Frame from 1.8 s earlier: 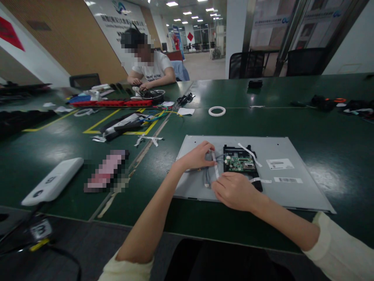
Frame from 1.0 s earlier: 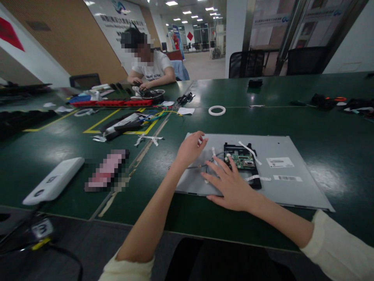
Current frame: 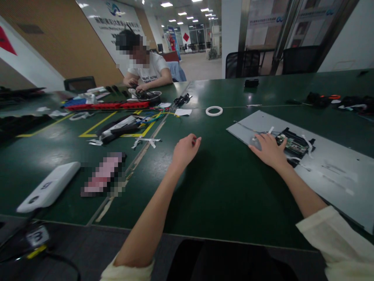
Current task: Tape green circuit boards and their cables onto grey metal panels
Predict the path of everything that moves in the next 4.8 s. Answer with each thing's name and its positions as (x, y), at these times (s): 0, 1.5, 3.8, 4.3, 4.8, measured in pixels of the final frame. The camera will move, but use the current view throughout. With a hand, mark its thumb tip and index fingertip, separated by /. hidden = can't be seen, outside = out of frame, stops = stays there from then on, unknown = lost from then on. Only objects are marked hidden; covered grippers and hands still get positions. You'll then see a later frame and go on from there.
grey metal panel: (304, 160) (350, 150) stops
green circuit board in black bracket with cables: (294, 145) (360, 150) hidden hidden outside
left hand: (201, 139)/(198, 141) (202, 145)/(201, 147) (203, 149)/(202, 150) stops
right hand: (252, 145)/(255, 136) (306, 134)/(315, 129) unknown

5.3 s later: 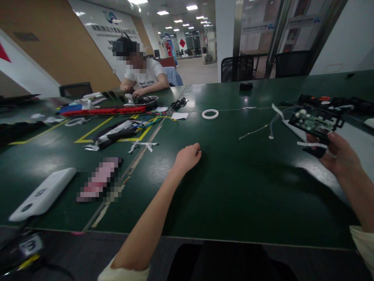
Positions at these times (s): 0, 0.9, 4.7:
grey metal panel: (334, 145) (334, 145) (325, 150)
green circuit board in black bracket with cables: (314, 123) (255, 158) (228, 169)
left hand: (201, 153)/(199, 152) (204, 139)/(212, 146) (217, 160)/(222, 154)
right hand: (326, 138)/(325, 131) (272, 163)/(260, 154) (344, 154)/(348, 151)

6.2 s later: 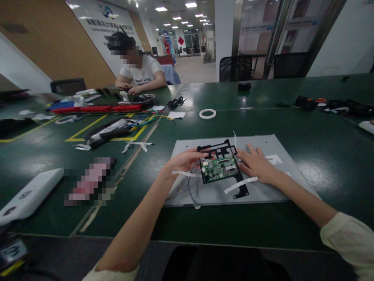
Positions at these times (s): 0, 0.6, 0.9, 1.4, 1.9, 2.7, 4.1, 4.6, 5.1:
grey metal panel: (240, 170) (236, 173) (234, 173) (233, 173) (232, 167) (229, 155) (235, 164) stops
green circuit board in black bracket with cables: (219, 167) (220, 167) (218, 165) (218, 165) (218, 161) (216, 156) (219, 160) (224, 155) (232, 154)
white tape strip: (235, 139) (237, 141) (240, 141) (284, 135) (286, 131) (284, 124) (288, 130) stops
left hand: (208, 158)/(214, 151) (211, 156)/(215, 152) (192, 138)/(198, 139) (180, 139)/(175, 136) (182, 137)/(177, 133) (188, 138)/(181, 128) (208, 174)/(213, 144) (214, 168)/(213, 139) (223, 167)/(221, 139)
right hand: (239, 165)/(233, 152) (240, 164)/(233, 152) (242, 161)/(236, 152) (275, 145)/(274, 138) (277, 143)/(277, 135) (277, 138)/(276, 129) (280, 146)/(279, 136) stops

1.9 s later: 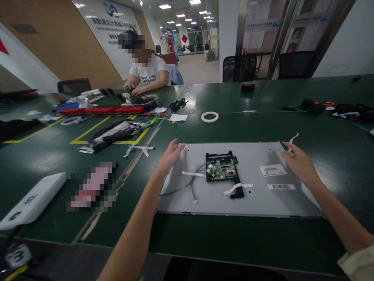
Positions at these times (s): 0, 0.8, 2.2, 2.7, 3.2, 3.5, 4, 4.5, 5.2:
grey metal panel: (235, 178) (233, 169) (236, 178) stops
green circuit board in black bracket with cables: (221, 169) (218, 165) (222, 171) (227, 166) (235, 165) stops
white tape strip: (292, 140) (290, 132) (294, 139) (293, 139) (292, 140) (291, 140) (287, 140) (266, 147) (257, 149)
left hand: (184, 144)/(179, 139) (190, 145)/(183, 134) (210, 186)/(215, 153) (217, 180)/(216, 149) (226, 179)/(224, 149) (225, 177)/(224, 149) (225, 178)/(225, 151) (225, 178)/(226, 152) (227, 181)/(227, 149)
right hand: (283, 152)/(283, 143) (283, 148)/(281, 137) (286, 155)/(284, 144) (286, 156)/(284, 145) (285, 156)/(284, 145) (285, 158)/(282, 145) (281, 158)/(279, 146) (265, 163)/(260, 153) (262, 162)/(255, 157)

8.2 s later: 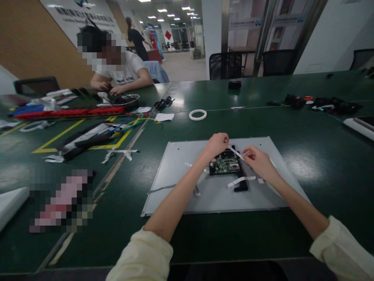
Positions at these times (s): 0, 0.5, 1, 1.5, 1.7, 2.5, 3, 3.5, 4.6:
left hand: (227, 143)/(229, 143) (229, 145)/(230, 145) (227, 143)/(230, 143) (226, 140)/(230, 142) (227, 140)/(230, 141) (229, 143)/(232, 141) (229, 144)/(230, 140) (228, 134)/(229, 137) (230, 135)/(228, 143)
right hand: (244, 156)/(243, 155) (243, 159)/(242, 156) (244, 158)/(243, 159) (244, 158)/(243, 158) (243, 158)/(242, 159) (242, 160)/(241, 161) (242, 161)/(240, 162) (246, 153)/(242, 151) (246, 151)/(244, 149)

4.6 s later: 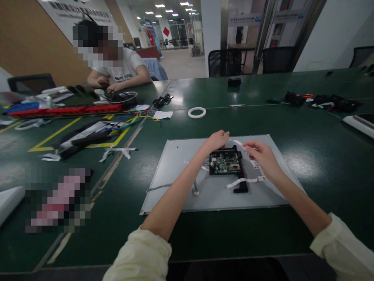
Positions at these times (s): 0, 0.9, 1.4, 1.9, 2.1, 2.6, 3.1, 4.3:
white tape strip: (238, 143) (235, 144) (233, 145) (234, 148) (235, 149) (236, 152) stops
left hand: (229, 132)/(227, 141) (219, 146)/(221, 148) (222, 133)/(224, 135) (226, 140)/(227, 139) (226, 141)/(229, 140) (229, 144)/(232, 144) (228, 144)/(231, 143) (224, 135)/(222, 136)
right hand: (246, 148)/(243, 147) (243, 150)/(240, 149) (242, 150)/(239, 149) (242, 153)/(239, 152) (244, 154)/(240, 153) (243, 156)/(240, 156) (242, 157)/(241, 158) (253, 169)/(248, 169)

